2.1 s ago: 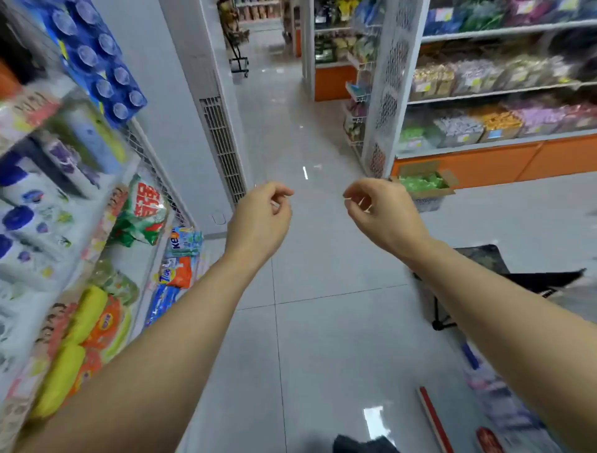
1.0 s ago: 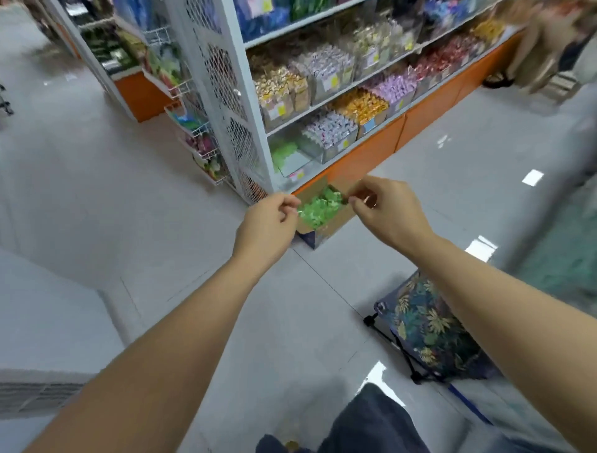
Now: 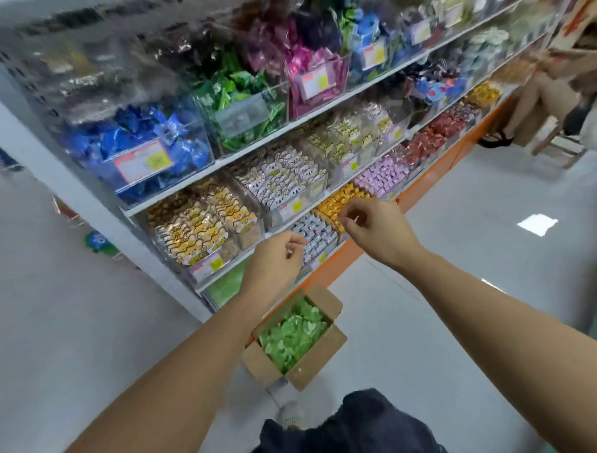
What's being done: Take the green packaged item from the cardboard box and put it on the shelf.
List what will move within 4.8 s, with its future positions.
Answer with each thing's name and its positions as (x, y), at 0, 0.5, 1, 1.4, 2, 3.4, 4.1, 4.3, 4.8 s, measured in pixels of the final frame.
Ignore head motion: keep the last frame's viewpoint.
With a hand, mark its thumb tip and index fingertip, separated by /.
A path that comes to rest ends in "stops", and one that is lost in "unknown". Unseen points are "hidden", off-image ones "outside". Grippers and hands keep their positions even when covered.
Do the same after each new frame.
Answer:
green heart-shaped jelly cup: hidden hidden hidden hidden (290, 330) (284, 299) (249, 282) (245, 277) (241, 279)
left hand: (298, 241)/(308, 242) (295, 222)/(298, 219) (278, 327)/(281, 323) (272, 354)/(274, 349) (274, 349)/(273, 343) (282, 306)/(283, 296) (246, 290)/(244, 280) (232, 293)/(228, 280) (234, 298)/(232, 285)
right hand: (345, 217)/(340, 221) (325, 196)/(321, 201) (308, 305)/(306, 307) (306, 333)/(304, 331) (289, 340)/(284, 329) (291, 295)/(287, 294) (253, 296)/(241, 279) (251, 284)/(245, 272) (245, 287)/(238, 275)

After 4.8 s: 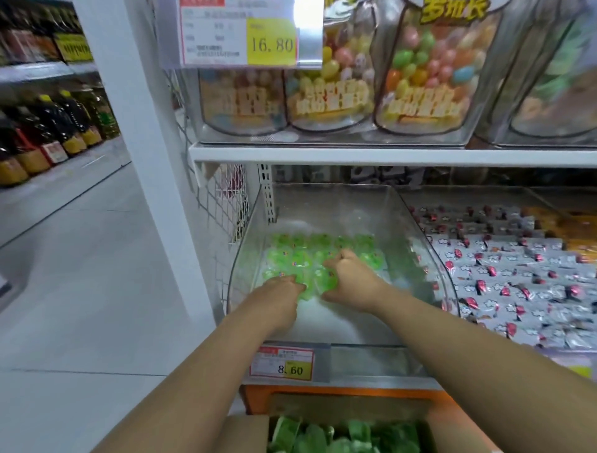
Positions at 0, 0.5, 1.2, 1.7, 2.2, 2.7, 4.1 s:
green heart-shaped jelly cup: hidden hidden hidden outside outside outside (428, 319)
green heart-shaped jelly cup: hidden hidden hidden hidden outside outside (335, 312)
left hand: (288, 296)/(304, 275) (286, 296)/(305, 274) outside/(360, 451) outside outside outside (347, 324)/(343, 306)
right hand: (320, 294)/(324, 268) (324, 287)/(321, 262) outside/(414, 449) outside/(390, 440) outside/(395, 452) outside (409, 329)/(387, 292)

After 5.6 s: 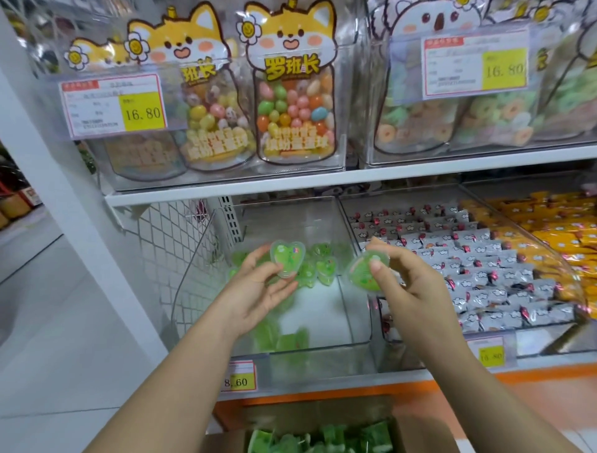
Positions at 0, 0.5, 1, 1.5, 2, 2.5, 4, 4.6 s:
green heart-shaped jelly cup: (287, 256) (303, 276) (321, 316) (310, 310) (310, 308) (307, 282) (304, 289) hidden
green heart-shaped jelly cup: (368, 270) (363, 268) (366, 270) (371, 270) (371, 269) (369, 269) (364, 266) (349, 267)
left hand: (285, 263)/(282, 246) (299, 264)/(298, 264) (311, 303)/(325, 298) (315, 304)/(319, 277) (315, 322)/(324, 282) (322, 289)/(299, 270) (313, 303)/(312, 267) (345, 271)/(345, 249)
right hand: (371, 260)/(363, 251) (368, 261)/(363, 252) (366, 262)/(360, 252) (367, 263)/(364, 252) (368, 264)/(362, 254) (364, 265)/(358, 255) (361, 264)/(355, 255) (350, 271)/(350, 250)

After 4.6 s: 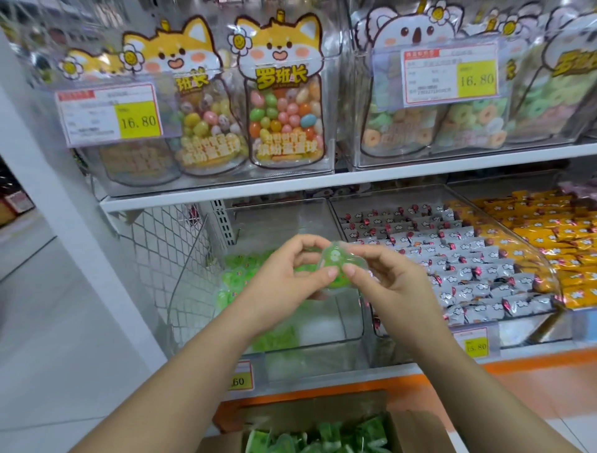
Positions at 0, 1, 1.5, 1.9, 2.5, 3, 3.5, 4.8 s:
green heart-shaped jelly cup: (339, 264) (324, 277) (324, 289) stops
green heart-shaped jelly cup: (283, 337) (283, 337) (283, 337) (283, 337) (284, 337) (307, 322) (340, 272) (329, 312)
left hand: (337, 269)/(336, 249) (317, 282)/(313, 270) (311, 280)/(306, 256) (303, 307)/(317, 282) (298, 320)/(286, 320) (302, 298)/(302, 305) (325, 266)/(321, 259) (311, 307)/(304, 298)
right hand: (341, 269)/(340, 249) (358, 279)/(347, 268) (356, 283)/(348, 272) (357, 284)/(347, 272) (353, 293)/(343, 285) (351, 296)/(343, 285) (357, 274)/(361, 278) (364, 291)/(358, 270)

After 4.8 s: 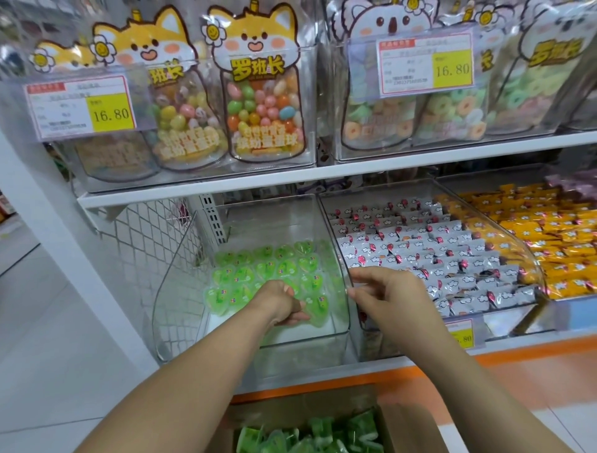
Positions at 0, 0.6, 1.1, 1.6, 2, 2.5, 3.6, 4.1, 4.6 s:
green heart-shaped jelly cup: (252, 336) (252, 336) (252, 332) (278, 281) (275, 295) (289, 311) stops
left hand: (300, 303)/(292, 294) (273, 287)/(268, 284) (256, 334)/(252, 325) (279, 288)/(276, 269) (275, 289)/(267, 289) (286, 309)/(284, 314) (287, 321)/(276, 324) (264, 394)/(265, 401) outside
right hand: (350, 285)/(344, 265) (347, 281)/(341, 258) (337, 295)/(328, 276) (335, 296)/(326, 278) (335, 294)/(326, 279) (335, 293)/(326, 279) (334, 294)/(324, 279) (336, 418)/(326, 406) outside/(345, 447)

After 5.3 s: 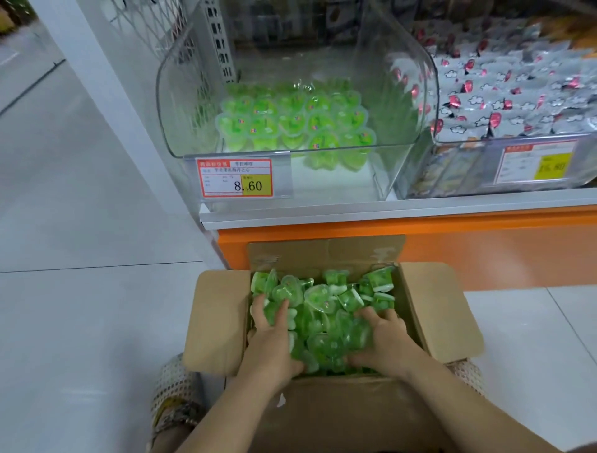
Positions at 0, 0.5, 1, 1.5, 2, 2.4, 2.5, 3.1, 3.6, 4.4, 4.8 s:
handful of green jelly cups: (282, 319) (286, 319) (286, 317) (285, 269) (247, 46) (282, 72) (286, 79) (270, 83) (257, 86) stops
green heart-shaped jelly cups: (355, 333) (338, 325) (324, 320) (342, 264) (374, 46) (315, 71) (310, 76) (305, 36) (276, 40) (287, 114) (291, 143)
left hand: (303, 356)/(283, 291) (303, 343)/(289, 300) (309, 340)/(303, 306) (325, 312)/(324, 268) (299, 104)/outside (284, 84)/(291, 29) (282, 85)/(291, 40) (274, 55)/(289, 35) (266, 54)/(270, 33) (275, 122)/(270, 104) (279, 150)/(279, 129)
right hand: (341, 357)/(353, 311) (324, 350)/(327, 292) (311, 338)/(318, 295) (327, 297)/(330, 248) (342, 108)/(354, 43) (301, 94)/(314, 59) (298, 96)/(308, 63) (289, 66)/(298, 19) (248, 87)/(253, 6) (402, 95)/(400, 66) (392, 99)/(384, 70)

